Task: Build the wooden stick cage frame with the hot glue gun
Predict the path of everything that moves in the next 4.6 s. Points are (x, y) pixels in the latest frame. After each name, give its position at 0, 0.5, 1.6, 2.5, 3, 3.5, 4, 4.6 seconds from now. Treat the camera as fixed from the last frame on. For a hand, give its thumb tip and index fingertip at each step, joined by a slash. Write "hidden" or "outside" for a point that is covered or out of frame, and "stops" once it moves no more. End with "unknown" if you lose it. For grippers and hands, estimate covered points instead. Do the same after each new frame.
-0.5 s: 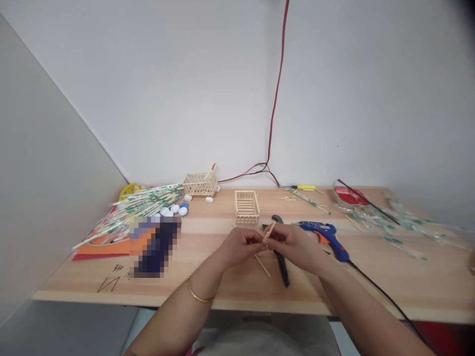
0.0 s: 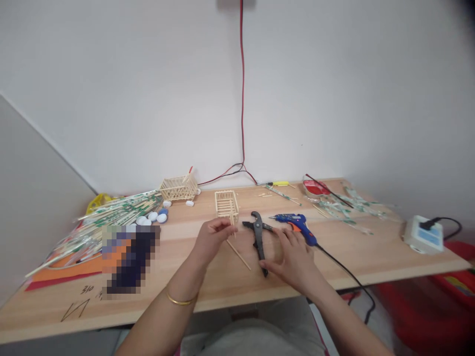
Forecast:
short wooden stick: (234, 222) (239, 226) (241, 239) (234, 256) (235, 256) (234, 257) (234, 254) (238, 248)
short wooden stick: (232, 222) (237, 225) (239, 241) (232, 258) (233, 257) (232, 258) (233, 255) (236, 250)
left hand: (238, 227)/(234, 232) (244, 229)/(241, 234) (241, 257)/(244, 254) (230, 265)/(233, 267) (230, 264)/(233, 270) (232, 263)/(234, 270) (233, 263)/(236, 267) (231, 267)/(235, 255)
right hand: (265, 258)/(274, 230) (250, 246)/(247, 240) (240, 250)/(245, 255) (233, 264)/(235, 267) (234, 264)/(236, 268) (234, 264)/(236, 268) (233, 261)/(236, 266) (236, 253)/(241, 260)

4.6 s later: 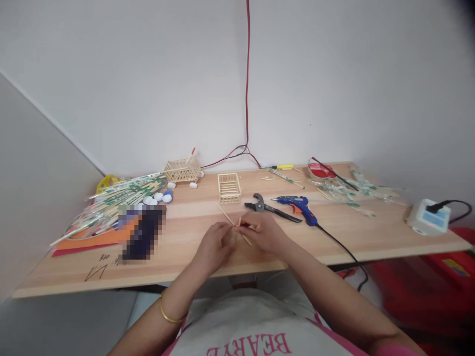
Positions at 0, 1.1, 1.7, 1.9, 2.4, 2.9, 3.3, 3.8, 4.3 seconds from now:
black pipe cutter: (264, 209) (263, 218) (286, 237) (278, 247) (265, 236) (261, 237) (259, 237) (261, 231) (273, 229)
short wooden stick: (238, 224) (236, 223) (231, 215) (236, 212) (243, 215) (241, 218) (242, 221) hidden hidden
left hand: (232, 241)/(236, 231) (241, 221)/(241, 225) (233, 216)/(236, 219) (234, 217)/(238, 220) (234, 223)/(242, 215) (232, 225)/(242, 216) (234, 226)/(244, 217) (241, 223)/(248, 220) (255, 223)/(258, 227)
right hand: (237, 228)/(242, 235) (262, 228)/(271, 208) (299, 248)/(276, 232) (284, 270)/(267, 239) (270, 256)/(264, 227) (268, 255)/(261, 228) (267, 254)/(261, 237) (266, 247)/(270, 244) (278, 239)/(290, 251)

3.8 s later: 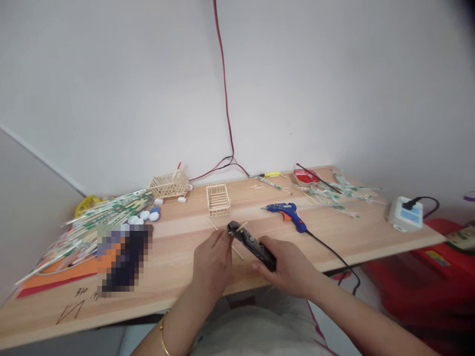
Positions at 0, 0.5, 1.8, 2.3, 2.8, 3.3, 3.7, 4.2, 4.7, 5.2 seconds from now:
black pipe cutter: (252, 244) (265, 240) (261, 227) (262, 236) (263, 240) stops
short wooden stick: hidden hidden (221, 230) (226, 227) (230, 226) (232, 203) (218, 202) stops
short wooden stick: hidden hidden (219, 232) (224, 228) (229, 228) (213, 230) (212, 243) stops
left hand: (230, 239)/(236, 235) (246, 236)/(249, 240) (227, 226)/(225, 229) (231, 233)/(229, 232) (221, 233)/(227, 233) (206, 231)/(211, 227) (207, 209)/(209, 204) (208, 206)/(209, 207) stops
right hand: (257, 262)/(262, 258) (269, 252)/(283, 263) (258, 238)/(268, 221) (246, 235)/(247, 219) (246, 223)/(245, 228) (239, 201)/(239, 204) (233, 199)/(232, 202) stops

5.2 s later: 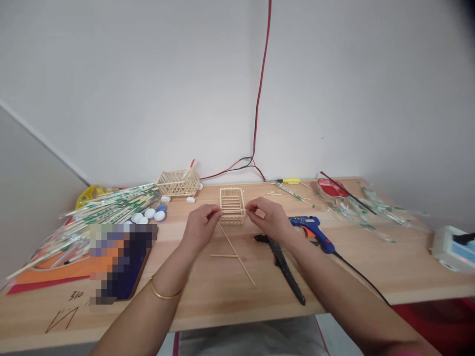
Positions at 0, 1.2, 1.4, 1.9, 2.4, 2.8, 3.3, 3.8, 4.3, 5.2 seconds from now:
right hand: (251, 212)/(248, 212) (251, 211)/(250, 212) (252, 211)/(250, 212) (252, 211)/(250, 212) (252, 212)/(251, 213) (252, 211)/(250, 212) (252, 212)/(250, 212) (252, 212)/(250, 213) (251, 212)/(250, 213) (310, 217)/(314, 216)

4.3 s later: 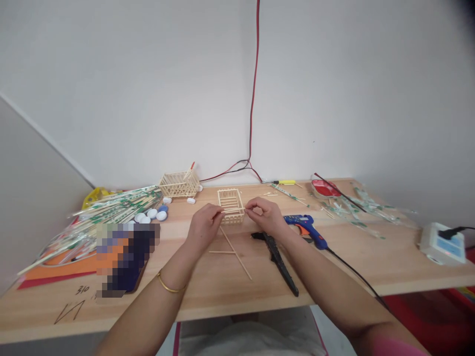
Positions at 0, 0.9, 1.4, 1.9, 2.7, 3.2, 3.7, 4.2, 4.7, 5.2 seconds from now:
blue hot glue gun: (305, 224) (305, 224) (308, 221) (306, 218) (291, 205) (292, 205) (278, 198) (280, 204) (280, 208) (280, 209)
right hand: (248, 210)/(246, 211) (303, 214)/(307, 213) (309, 225)/(319, 236) (309, 226)/(304, 228) (286, 215)/(284, 203) (284, 214)/(282, 216) (268, 207)/(268, 210) (269, 210)/(268, 213) (271, 214)/(265, 207) (270, 215)/(262, 209)

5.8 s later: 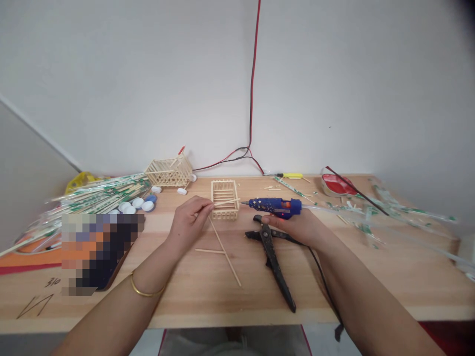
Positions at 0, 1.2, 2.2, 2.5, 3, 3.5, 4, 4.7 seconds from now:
blue hot glue gun: (278, 208) (276, 213) (244, 212) (244, 212) (284, 202) (246, 213) (245, 212) (251, 224)
short wooden stick: (226, 202) (222, 198) (214, 195) (214, 196) (215, 195) (216, 194) (213, 196) (212, 197)
left hand: (213, 207)/(215, 209) (208, 204)/(212, 210) (200, 203)/(206, 209) stops
right hand: (262, 217)/(255, 204) (258, 224)/(255, 215) (230, 220)/(231, 215) (231, 221)/(234, 218) (266, 211)/(267, 208) (231, 221)/(236, 219) (228, 220)/(234, 219) (243, 238)/(240, 227)

